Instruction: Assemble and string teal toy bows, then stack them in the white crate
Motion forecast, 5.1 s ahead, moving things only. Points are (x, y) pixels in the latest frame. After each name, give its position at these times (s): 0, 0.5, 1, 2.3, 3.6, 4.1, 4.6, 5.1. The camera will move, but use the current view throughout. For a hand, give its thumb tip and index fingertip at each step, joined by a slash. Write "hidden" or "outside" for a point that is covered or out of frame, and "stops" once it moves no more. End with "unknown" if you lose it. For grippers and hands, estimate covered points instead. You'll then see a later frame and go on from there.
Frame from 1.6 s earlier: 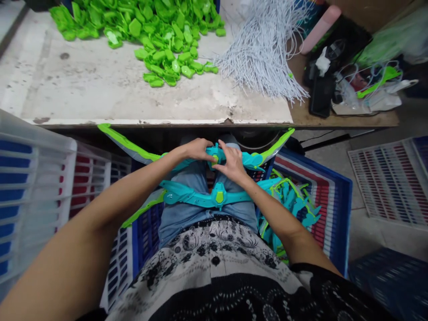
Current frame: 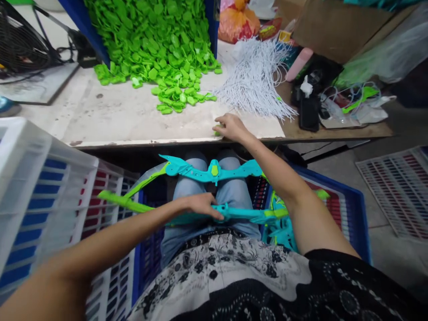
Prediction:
teal and green toy bow: (222, 213) (223, 212) (221, 211) (215, 202) stops
small green plastic cap: (217, 132) (225, 208) (222, 217) (215, 201) stops
white elastic string: hidden hidden hidden hidden (266, 149) (262, 151) (257, 221) (245, 227)
white elastic string: hidden hidden hidden hidden (271, 153) (269, 155) (274, 167) (298, 205)
left hand: (224, 218)/(216, 215) (225, 203)/(220, 208) (223, 211)/(220, 208) (219, 179)/(217, 165) (275, 212)/(278, 210) (286, 215)/(284, 215) (232, 223)/(221, 229) (204, 214)/(204, 208)
right hand: (216, 128)/(215, 124) (225, 213)/(221, 204) (222, 221)/(220, 212) (245, 107)/(248, 104) (292, 215)/(289, 216) (291, 215)/(288, 213) (296, 219)/(295, 221) (307, 210)/(304, 211)

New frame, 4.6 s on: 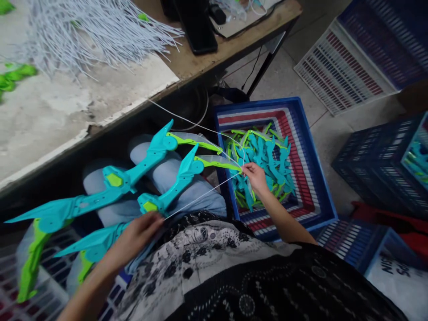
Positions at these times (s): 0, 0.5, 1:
white elastic string: (203, 194) (187, 213) (196, 206)
white elastic string: (199, 126) (235, 154) (225, 140)
left hand: (168, 221)/(163, 232) (124, 240)/(129, 229) (172, 205)/(173, 196)
right hand: (240, 167)/(242, 168) (242, 155)/(244, 155) (224, 147)/(224, 149)

